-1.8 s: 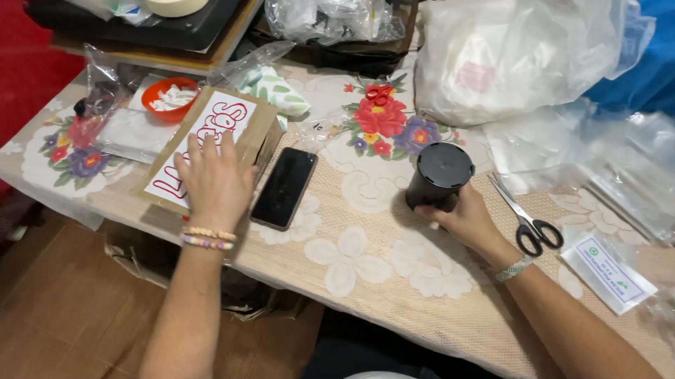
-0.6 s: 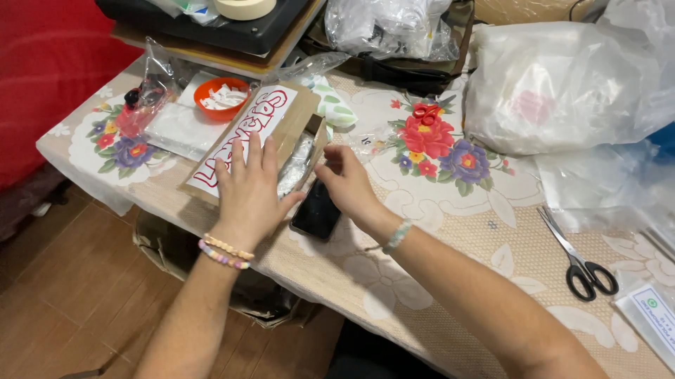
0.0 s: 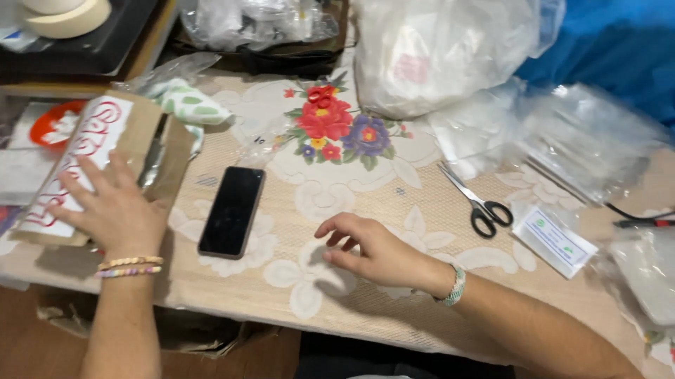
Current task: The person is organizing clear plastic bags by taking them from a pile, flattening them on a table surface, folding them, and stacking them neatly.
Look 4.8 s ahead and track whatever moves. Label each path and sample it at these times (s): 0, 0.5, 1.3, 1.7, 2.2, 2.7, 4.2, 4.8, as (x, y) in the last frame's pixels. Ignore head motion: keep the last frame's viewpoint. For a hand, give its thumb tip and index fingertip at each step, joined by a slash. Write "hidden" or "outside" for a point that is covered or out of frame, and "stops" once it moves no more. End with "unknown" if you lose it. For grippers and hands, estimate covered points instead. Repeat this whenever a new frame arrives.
cardboard box with red lettering: (105, 171) (204, 163) stops
black smartphone: (232, 212) (232, 212) (190, 205) stops
small stack of bags with blue label: (555, 241) (555, 241) (547, 231) (544, 226) (569, 214) (467, 200) (463, 216) (463, 209)
small narrow stack of clear bags: hidden hidden hidden hidden hidden (572, 212) (572, 212) (549, 207)
crumpled clear plastic wrapper: (258, 149) (258, 149) (258, 149) (238, 106) (234, 134) stops
left hand: (168, 205)/(110, 153) (238, 193)/(190, 162) (232, 192)/(206, 152) (255, 131)/(257, 121) (458, 199)/(456, 191) (466, 219)/(463, 204) (461, 214)/(465, 211) (449, 208)/(457, 197)
right hand: (326, 254)/(318, 239) (475, 283)/(473, 277) (544, 228)/(560, 202) (537, 248)/(561, 201) (561, 233)/(573, 222) (498, 215)/(500, 196) (482, 226)/(474, 202) (533, 213)/(529, 188)

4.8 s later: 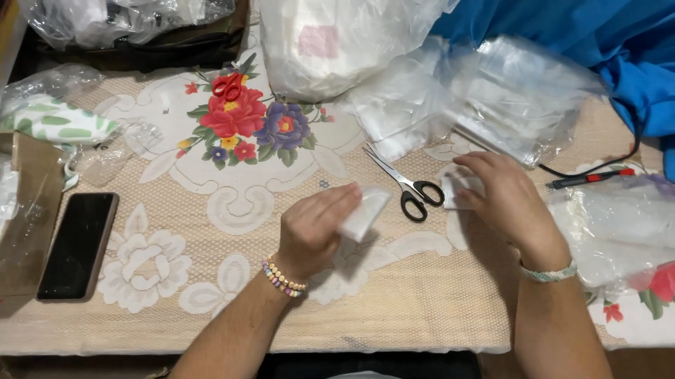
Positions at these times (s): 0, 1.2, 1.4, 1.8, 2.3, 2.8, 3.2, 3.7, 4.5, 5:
small stack of bags with blue label: (362, 213) (357, 242) (367, 234) (237, 149) (134, 131) (130, 140) stops
small narrow stack of clear bags: (464, 189) (370, 202) (367, 207) (232, 144) (134, 128) (132, 139) stops
wrapped pack of whitish bags: (617, 232) (617, 232) (617, 232) (617, 232) (617, 232) (617, 232) (617, 232) (635, 231) (590, 253) (590, 253)
left hand: (355, 210)/(360, 197) (369, 213)/(377, 206) (362, 206)/(369, 201) (223, 148)/(191, 111) (133, 135)/(88, 85) (320, 147)/(320, 124) (483, 209)/(486, 186) (570, 224)/(561, 205) (496, 140)/(490, 140) (506, 123)/(491, 125)
right hand: (453, 196)/(449, 168) (408, 199)/(407, 189) (393, 207)/(402, 182) (391, 206)/(400, 176) (392, 201)/(393, 185) (390, 207)/(389, 192) (493, 250)/(485, 237) (653, 270)/(645, 262) (548, 59)/(563, 66) (526, 58)/(550, 87)

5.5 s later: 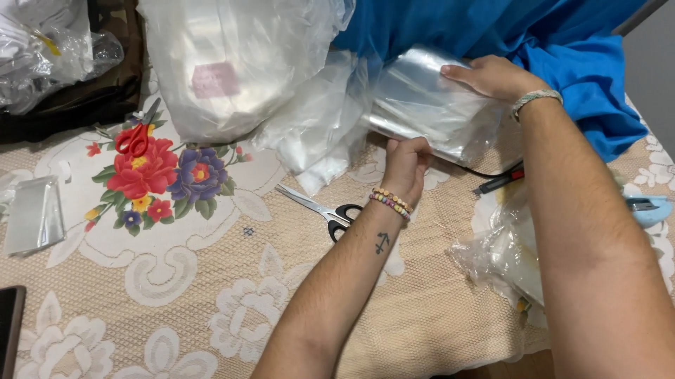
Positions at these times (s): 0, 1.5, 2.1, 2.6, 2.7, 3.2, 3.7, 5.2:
black-handled scissors: (327, 214) (327, 214) (327, 214) (302, 224) (303, 224) (333, 259) stops
folded stack of long clear bags: (413, 132) (424, 161) (270, 278) (253, 280) (256, 278) (248, 285) (251, 277) (251, 286)
large pack of clear plastic bags: (438, 97) (459, 102) (451, 102) (388, 156) stops
left hand: (430, 147)/(415, 137) (429, 153)/(419, 152) (252, 289)/(258, 267) (226, 289)/(223, 265) (225, 288)/(205, 263) (236, 372)/(198, 284) (248, 359)/(213, 291) (253, 340)/(266, 314)
right hand: (441, 70)/(470, 80) (491, 94)/(489, 99) (472, 93)/(514, 97) (313, 262)/(306, 228) (320, 250)/(311, 228) (337, 276)/(317, 241) (293, 281)/(271, 211) (300, 247)/(271, 216)

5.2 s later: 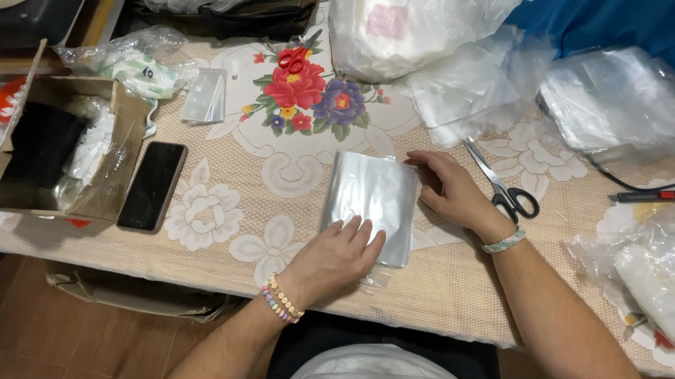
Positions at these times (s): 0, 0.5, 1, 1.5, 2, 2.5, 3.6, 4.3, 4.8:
folded stack of long clear bags: (371, 208) (367, 208) (327, 210) (322, 212) (329, 205) (331, 205) (333, 208) stops
clear plastic scrap: (374, 277) (374, 277) (374, 277) (374, 277) (374, 277) (356, 286) (247, 114) stops
left hand: (363, 252)/(381, 234) (361, 229)/(370, 204) (263, 233)/(242, 210) (363, 287)/(333, 225) (353, 243)/(323, 199) (349, 272)/(323, 208) (373, 234)/(377, 178) (285, 192)/(240, 199) (279, 191)/(253, 199)
right hand: (426, 189)/(409, 153) (431, 191)/(412, 151) (432, 187)/(407, 156) (422, 178)/(425, 173) (399, 256)/(406, 221) (404, 233)/(412, 208) (421, 208)/(428, 184) (404, 219)/(421, 183) (404, 220)/(416, 183)

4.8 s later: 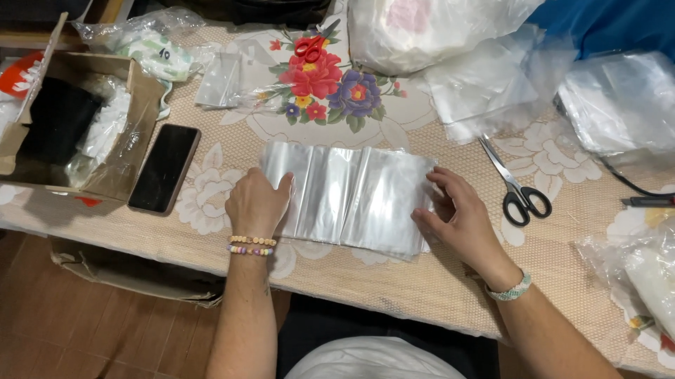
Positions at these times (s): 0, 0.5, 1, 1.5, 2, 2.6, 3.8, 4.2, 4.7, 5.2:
folded stack of long clear bags: (346, 198) (366, 199) (360, 200) (362, 202) (361, 199) (355, 203) (363, 202) (364, 205) (358, 202) (360, 201)
left hand: (289, 177)/(263, 184) (298, 180)/(289, 163) (297, 177)/(271, 156) (393, 276)/(400, 218) (389, 234)/(384, 214) (354, 239)/(360, 241) (320, 222)/(314, 232) (313, 230)/(291, 230) (352, 255)/(353, 223) (313, 226)/(322, 218)
right hand: (414, 212)/(428, 176) (447, 187)/(460, 161) (460, 183)/(463, 159) (457, 185)/(468, 160) (455, 185)/(454, 165) (415, 206)/(405, 194) (422, 205)/(431, 179) (426, 202)/(446, 169) (402, 221)/(403, 196) (376, 252)/(384, 213)

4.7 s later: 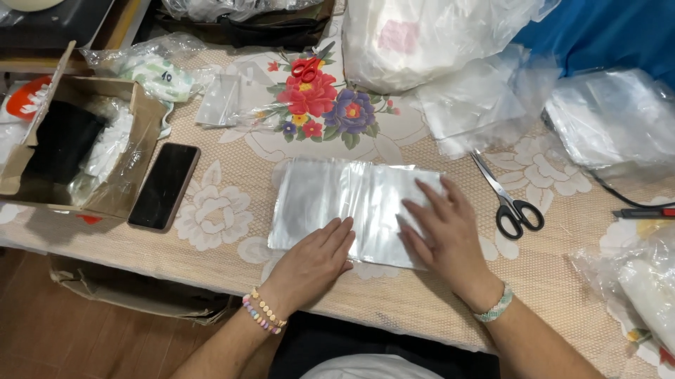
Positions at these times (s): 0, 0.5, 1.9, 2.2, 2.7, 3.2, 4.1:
large pack of clear plastic bags: (612, 122) (612, 122) (612, 122) (612, 122) (619, 120) (622, 122) (626, 121)
left hand: (352, 265)/(353, 233) (313, 236)/(322, 228) (330, 177)/(336, 167) (334, 173)/(336, 164) (369, 193)/(372, 186) (535, 190)/(539, 174) (569, 133)/(551, 123)
right hand: (399, 230)/(401, 206) (375, 261)/(382, 222) (408, 212)/(419, 187) (432, 206)/(455, 171) (662, 124)/outside (674, 91)/outside (666, 93)/outside

